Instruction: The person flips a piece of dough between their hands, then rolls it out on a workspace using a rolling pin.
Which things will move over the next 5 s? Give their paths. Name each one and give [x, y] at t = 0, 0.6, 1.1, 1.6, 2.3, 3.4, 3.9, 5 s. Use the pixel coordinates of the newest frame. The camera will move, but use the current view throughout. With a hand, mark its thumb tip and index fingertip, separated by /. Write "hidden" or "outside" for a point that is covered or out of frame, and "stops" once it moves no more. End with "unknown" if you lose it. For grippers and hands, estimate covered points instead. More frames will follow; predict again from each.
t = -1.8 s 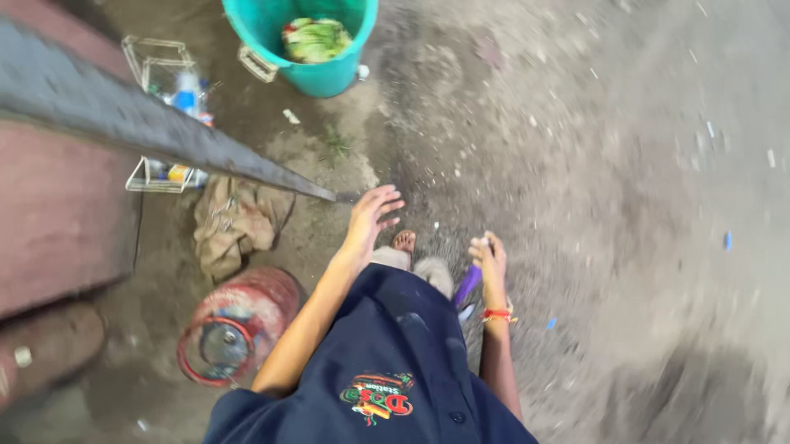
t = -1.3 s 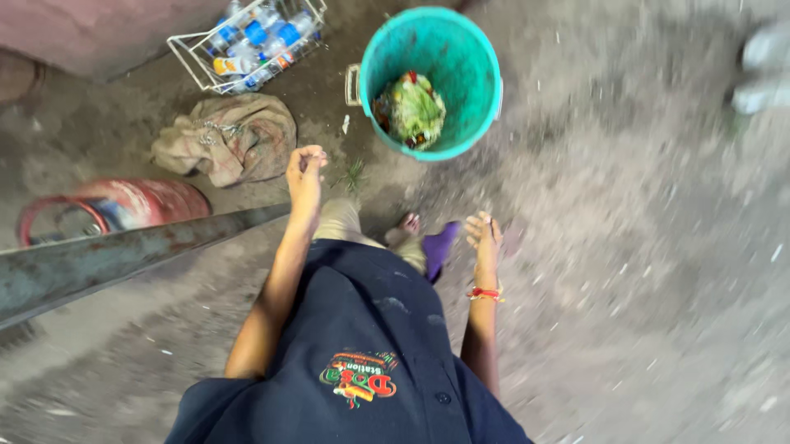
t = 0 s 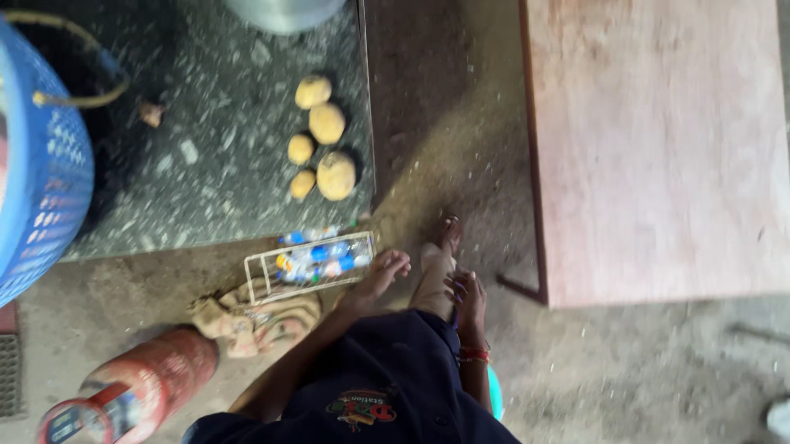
left hand: [403, 259]/[405, 263] [497, 31]/[496, 29] outside outside outside outside outside outside
right hand: [474, 274]/[459, 270] [598, 27]/[574, 38] outside outside outside outside outside outside

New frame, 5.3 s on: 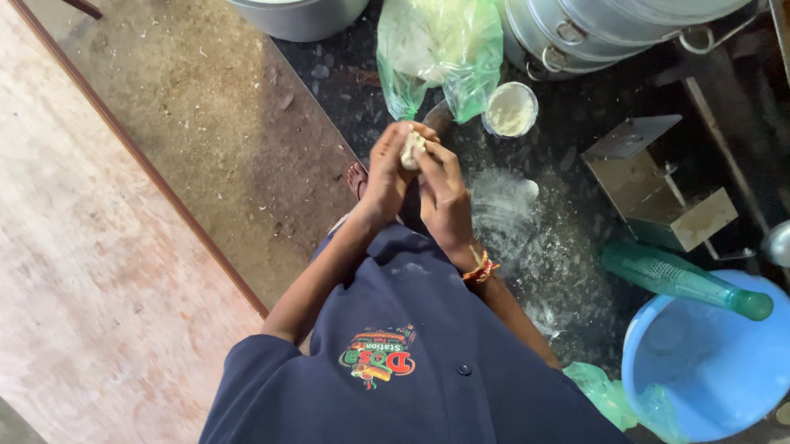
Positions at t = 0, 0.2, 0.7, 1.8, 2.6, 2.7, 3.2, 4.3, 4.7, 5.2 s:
piece of white dough: [413, 149] [406, 157] [368, 149] [386, 108] [385, 128] [392, 131] [393, 135] [482, 347] [393, 401] [365, 379]
green plastic bag of dough: [438, 49] [438, 49] [430, 43] [457, 35] [432, 89] stops
left hand: [399, 132]/[416, 137] [389, 125]/[402, 134] [372, 114]/[374, 119] [408, 97]/[374, 44] [380, 90]/[402, 72] [377, 89]/[418, 95] [393, 86]/[393, 119] [470, 309]/[434, 235] [387, 283]/[419, 240] [324, 338]/[349, 258]
right hand: [417, 178]/[412, 153] [416, 175]/[396, 159] [428, 72]/[429, 61] [457, 30]/[458, 15] [442, 124]/[448, 101] [393, 169]/[398, 125] [386, 168]/[380, 146] [444, 394]/[468, 340] [397, 293]/[441, 265] [355, 397]/[342, 352]

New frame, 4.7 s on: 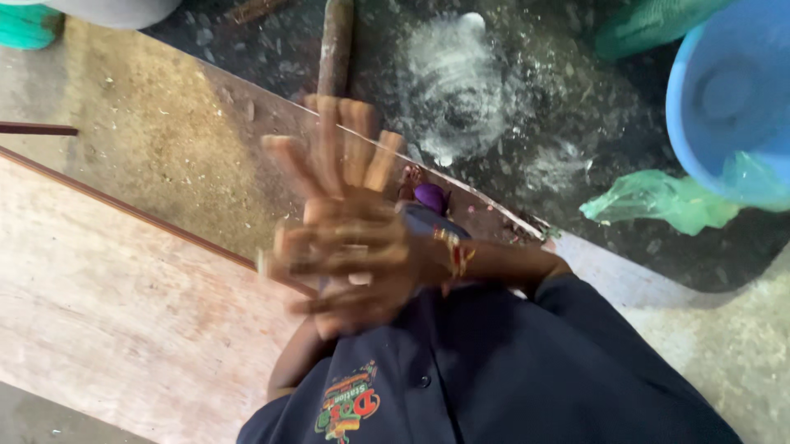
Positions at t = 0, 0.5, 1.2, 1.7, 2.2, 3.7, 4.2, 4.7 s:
piece of white dough: [358, 274] [305, 260] [216, 237] [315, 253] [422, 270] [495, 159] [450, 148] [494, 150]
left hand: [271, 154]/[312, 105] [214, 231]/[210, 145] [159, 205]/[180, 126] [251, 247]/[291, 156] [374, 206]/[436, 138] [437, 215]/[476, 133] [424, 130]/[464, 48] [470, 153]/[518, 67]
right hand: [287, 158]/[300, 94] [259, 266]/[213, 226] [194, 263]/[163, 207] [253, 309]/[265, 231] [427, 370]/[413, 327] [480, 144]/[468, 98] [451, 190]/[481, 91] [516, 167]/[564, 35]

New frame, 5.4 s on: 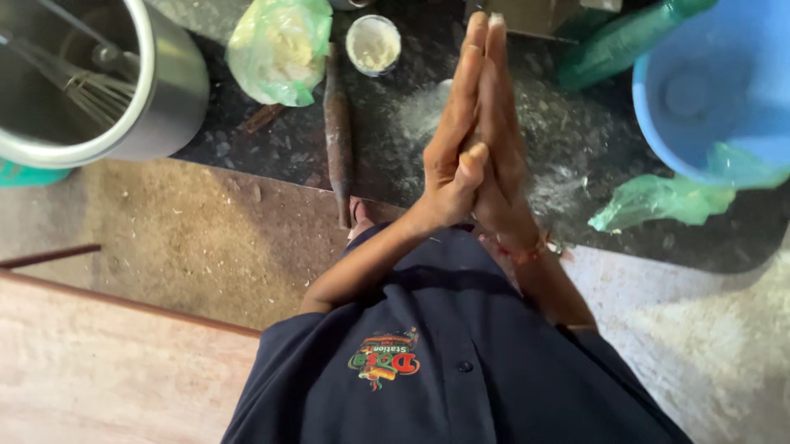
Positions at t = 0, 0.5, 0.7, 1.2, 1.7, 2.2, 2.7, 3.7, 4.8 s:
piece of white dough: hidden hidden hidden [418, 157] [327, 204] [282, 262] [307, 148] [296, 141] [288, 162]
green plastic bag of dough: [280, 51] [280, 51] [280, 51] [280, 51] [280, 51] [291, 51] [288, 42] [275, 28] [291, 67]
left hand: [474, 172]/[484, 63] [491, 128]/[494, 65] [406, 127]/[453, 64] [356, 94]/[413, 48] [304, 170]/[320, 158] [254, 239]/[263, 225] [299, 112]/[308, 115] [272, 102]/[281, 102] [241, 139]/[245, 111]
right hand: [482, 152]/[514, 56] [500, 192]/[499, 79] [460, 137]/[465, 52] [486, 122]/[485, 45] [339, 100]/[329, 92] [296, 73]/[291, 70] [289, 75]/[287, 73] [262, 18]/[256, 10] [199, 79]/[155, 54]

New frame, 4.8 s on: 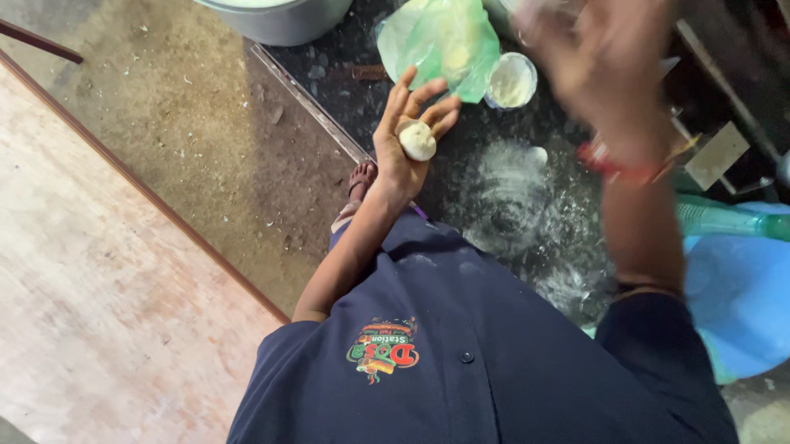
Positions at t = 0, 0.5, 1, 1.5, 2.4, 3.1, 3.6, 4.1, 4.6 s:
piece of white dough: [417, 141] [417, 168] [456, 179] [493, 210] hidden [544, 269] [554, 272] [574, 286] [539, 267]
left hand: [397, 94]/[413, 71] [391, 115]/[424, 154] [431, 128]/[442, 169] [491, 183]/[495, 188] [531, 199]/[565, 186] [535, 280]/[574, 188] [522, 256]/[586, 177] [529, 278]/[590, 211] [500, 258]/[537, 191]
right hand: [491, 53]/[483, 9] [431, 182]/[431, 167] [473, 210]/[502, 175] [481, 224]/[500, 201] [523, 303]/[555, 221] [566, 257]/[598, 204] [538, 309]/[591, 253] [584, 275]/[643, 208] [561, 286]/[615, 214]

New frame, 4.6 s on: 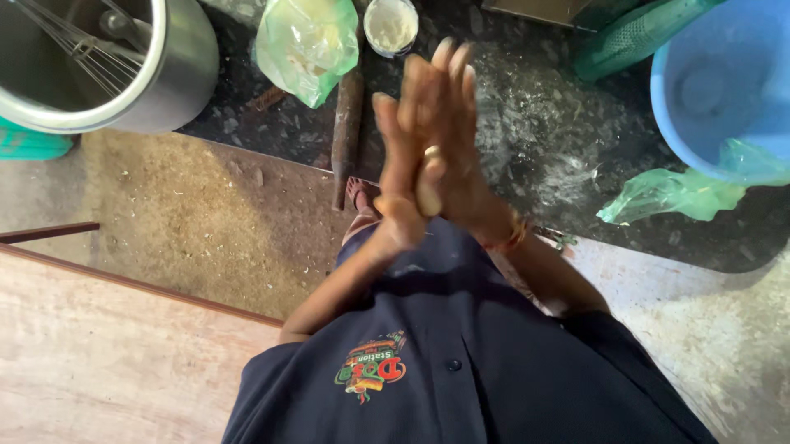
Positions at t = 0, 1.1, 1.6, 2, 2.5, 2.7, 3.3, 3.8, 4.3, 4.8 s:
piece of white dough: [430, 185] [413, 171] [415, 152] [400, 163] [411, 150] [434, 152] [403, 144] [421, 159] [417, 171] [430, 159]
left hand: [399, 197]/[399, 117] [400, 133]/[403, 74] [373, 105]/[391, 49] [368, 121]/[399, 62] [351, 85]/[386, 53] [384, 88]/[413, 72] [357, 107]/[408, 76] [371, 117]/[430, 88] [400, 116]/[438, 110] [426, 168]/[430, 156]
right hand: [451, 192]/[444, 97] [418, 152]/[416, 74] [523, 114]/[504, 38] [441, 139]/[427, 64] [408, 157]/[416, 126] [430, 147]/[433, 128] [503, 154]/[495, 106] [457, 141]/[446, 92] [421, 168]/[422, 150] [446, 137]/[447, 133]

